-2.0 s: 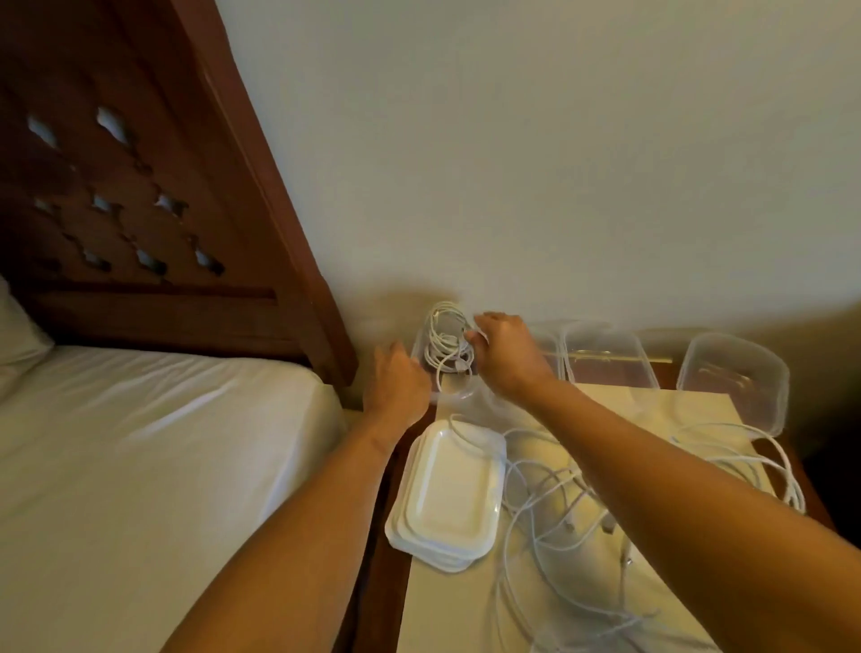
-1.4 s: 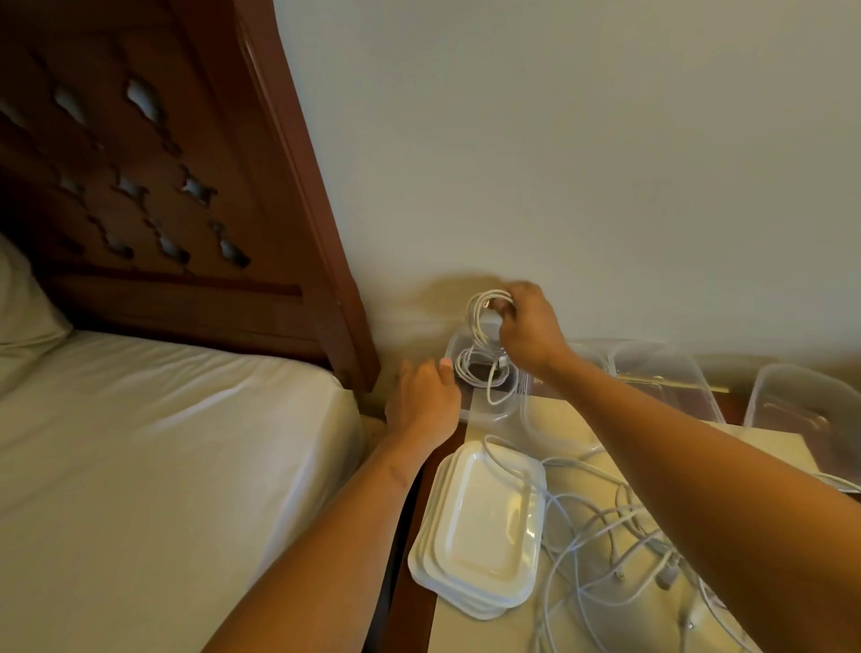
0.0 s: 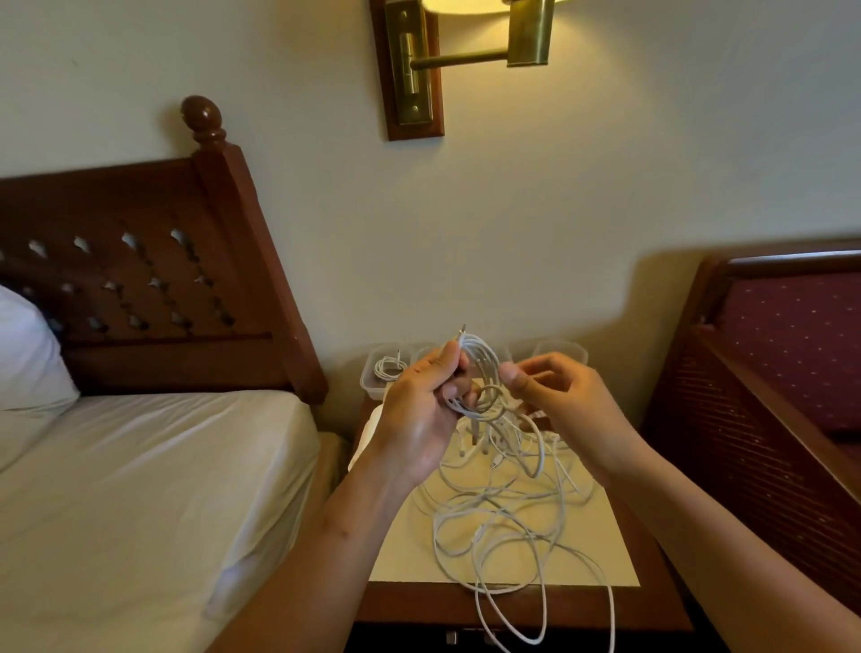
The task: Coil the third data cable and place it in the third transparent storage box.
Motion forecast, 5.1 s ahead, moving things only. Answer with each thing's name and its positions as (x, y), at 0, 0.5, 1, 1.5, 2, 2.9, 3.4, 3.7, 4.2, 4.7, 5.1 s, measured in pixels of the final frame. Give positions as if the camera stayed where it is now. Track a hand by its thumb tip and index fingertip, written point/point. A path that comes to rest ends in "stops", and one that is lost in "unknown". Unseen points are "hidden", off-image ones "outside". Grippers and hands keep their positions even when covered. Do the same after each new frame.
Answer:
white USB data cable: (483, 381) (476, 381) (472, 371) (471, 397) (488, 410) (450, 374) (459, 379) (456, 383) (455, 375) (458, 366) (471, 371)
left hand: (454, 342)/(470, 368) (446, 346)/(459, 373) (426, 344)/(445, 366) (447, 359)/(463, 385) (468, 365)/(492, 394) (411, 342)/(430, 356) (423, 342)/(445, 361) (439, 348)/(443, 368) (467, 365)/(459, 367) (467, 352)/(454, 360) (484, 372)/(473, 374)
right hand: (500, 376)/(506, 382) (510, 388)/(517, 415) (533, 387)/(532, 393) (562, 372)/(564, 362) (495, 348)/(495, 345) (502, 434)/(491, 438) (509, 421)/(486, 425) (539, 401)/(541, 367) (494, 432)/(498, 429) (507, 409)/(508, 405) (529, 400)/(510, 394)

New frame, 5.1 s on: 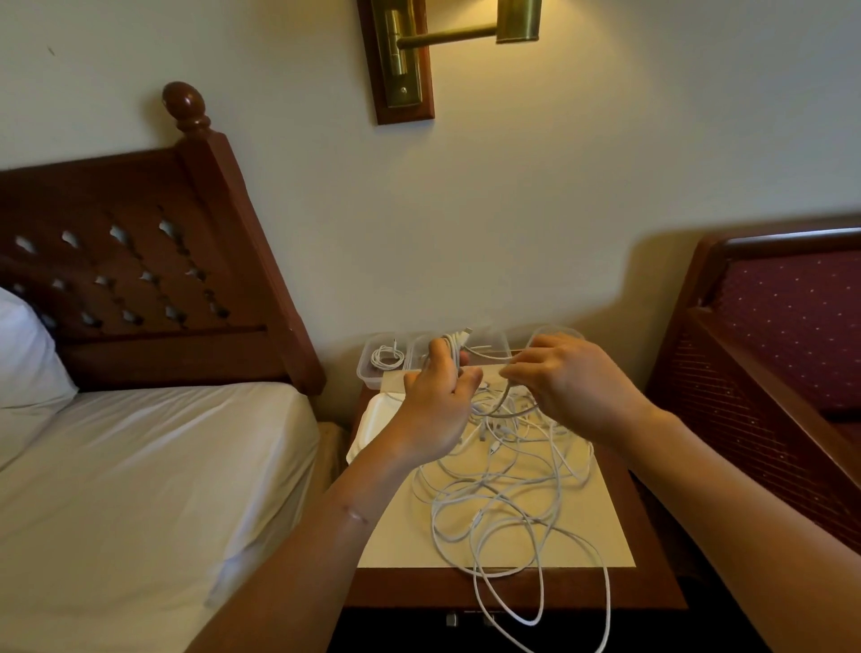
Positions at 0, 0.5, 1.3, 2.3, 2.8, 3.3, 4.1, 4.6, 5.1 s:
white USB data cable: (464, 359) (464, 361) (469, 368) (463, 366) (469, 371) (522, 363) (511, 318) (469, 328) (484, 319)
left hand: (476, 360)/(466, 362) (459, 350)/(452, 359) (464, 330)/(471, 357) (430, 349)/(454, 354) (441, 356)/(472, 361) (464, 360)/(468, 378) (504, 274)/(521, 320) (442, 273)/(482, 299) (472, 282)/(518, 305)
right hand: (523, 387)/(504, 381) (516, 390)/(536, 392) (475, 404)/(484, 423) (504, 376)/(525, 322) (494, 355)/(475, 346) (528, 338)/(519, 350) (505, 283)/(493, 304) (506, 296)/(477, 291) (499, 300)/(468, 302)

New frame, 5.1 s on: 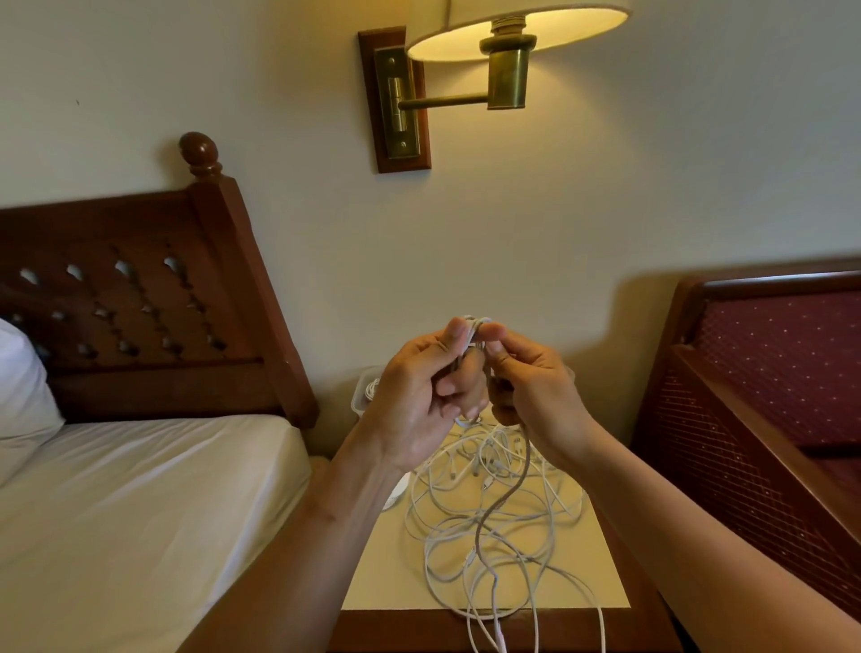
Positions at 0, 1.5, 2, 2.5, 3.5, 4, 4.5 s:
white USB data cable: (478, 357) (494, 400) (476, 384) (479, 365) (509, 409) (513, 424) (509, 397)
left hand: (466, 323)/(508, 345) (493, 378)/(515, 422) (469, 336)/(487, 351) (493, 368)/(492, 394) (494, 369)/(519, 396) (496, 381)/(497, 420) (482, 354)/(489, 398)
right hand: (491, 339)/(462, 341) (513, 370)/(503, 365) (487, 416)/(480, 440) (484, 422)/(485, 431) (544, 355)/(548, 361) (538, 359)/(536, 365) (518, 359)/(501, 363)

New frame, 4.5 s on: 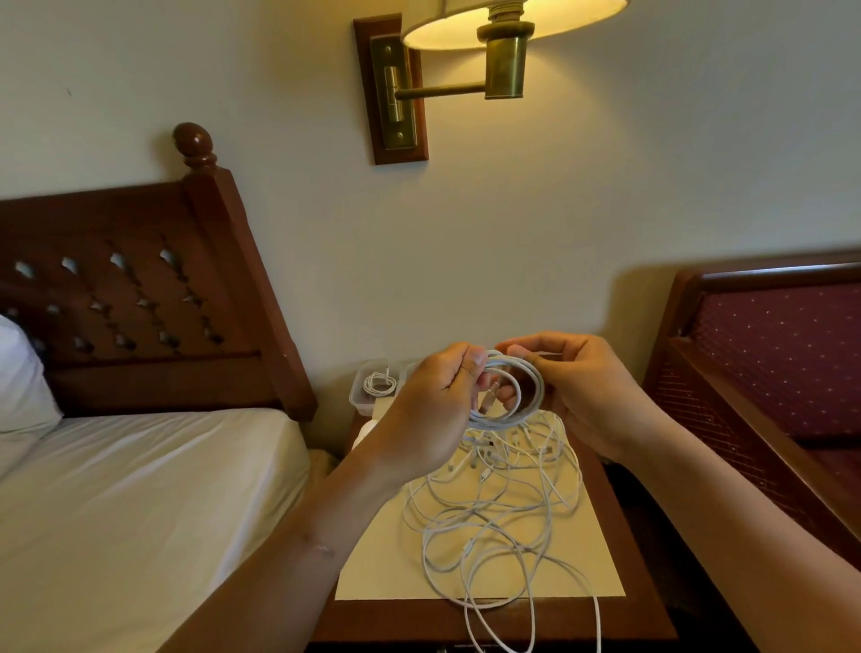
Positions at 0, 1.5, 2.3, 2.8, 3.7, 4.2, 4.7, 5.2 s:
white USB data cable: (506, 389) (497, 413) (513, 413) (492, 411) (495, 426) (480, 401) (466, 376) (479, 358)
left hand: (479, 345)/(486, 390) (488, 354)/(498, 390) (491, 368)/(499, 399) (471, 358)/(487, 391) (482, 378)/(489, 404) (457, 366)/(464, 404) (439, 350)/(442, 368) (457, 347)/(465, 368)
right hand: (515, 351)/(498, 356) (514, 387)/(510, 373) (508, 358)/(540, 311) (496, 389)/(496, 350) (485, 390)/(501, 366) (490, 434)/(480, 451) (507, 385)/(503, 392) (491, 356)/(475, 374)

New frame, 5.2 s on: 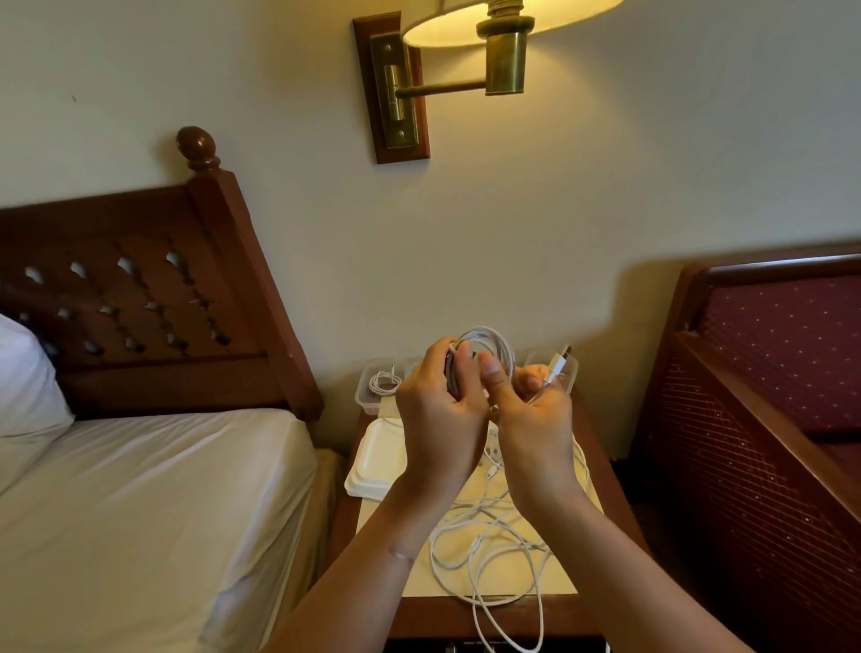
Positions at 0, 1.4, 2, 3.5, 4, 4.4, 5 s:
white USB data cable: (483, 355) (491, 386) (487, 407) (489, 372) (499, 391) (504, 397) (503, 399)
left hand: (460, 345)/(469, 366) (479, 341)/(496, 369) (481, 356)/(496, 391) (462, 333)/(471, 373) (474, 351)/(480, 393) (477, 347)/(477, 395) (480, 346)/(482, 394)
right hand: (494, 353)/(479, 372) (502, 314)/(504, 364) (494, 378)/(506, 385) (489, 374)/(492, 348) (509, 313)/(513, 300) (500, 329)/(509, 293) (515, 332)/(482, 379)

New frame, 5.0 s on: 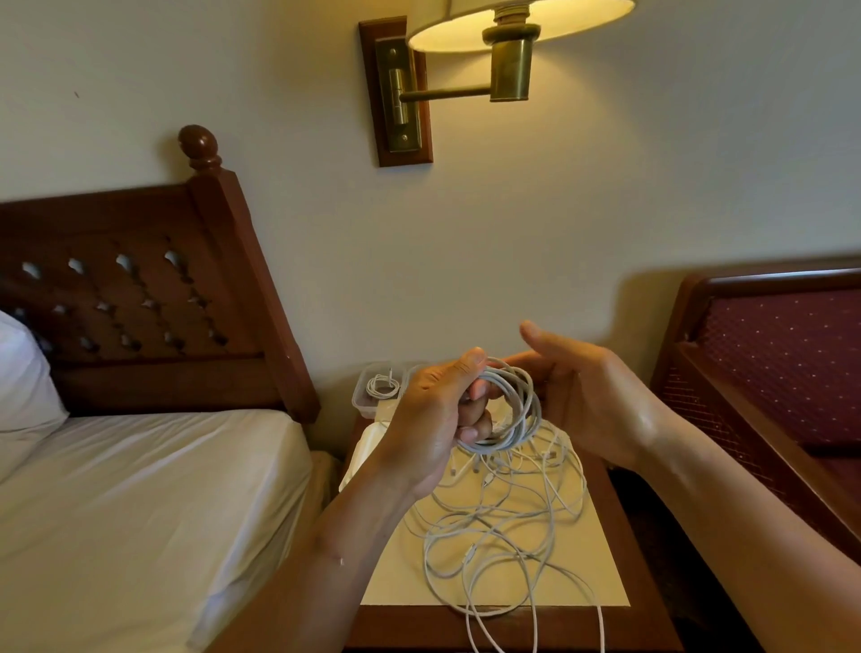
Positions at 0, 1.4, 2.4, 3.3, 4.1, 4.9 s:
white USB data cable: (502, 408) (503, 403) (511, 421) (511, 398) (500, 405) (466, 431)
left hand: (480, 353)/(481, 403) (490, 343)/(504, 385) (503, 382)/(509, 391) (503, 375)/(516, 386) (476, 380)/(504, 379) (437, 395)/(454, 397)
right hand: (516, 340)/(481, 387) (515, 382)/(520, 377) (540, 355)/(554, 358) (527, 375)/(506, 389) (496, 390)/(486, 383) (479, 405)/(461, 416)

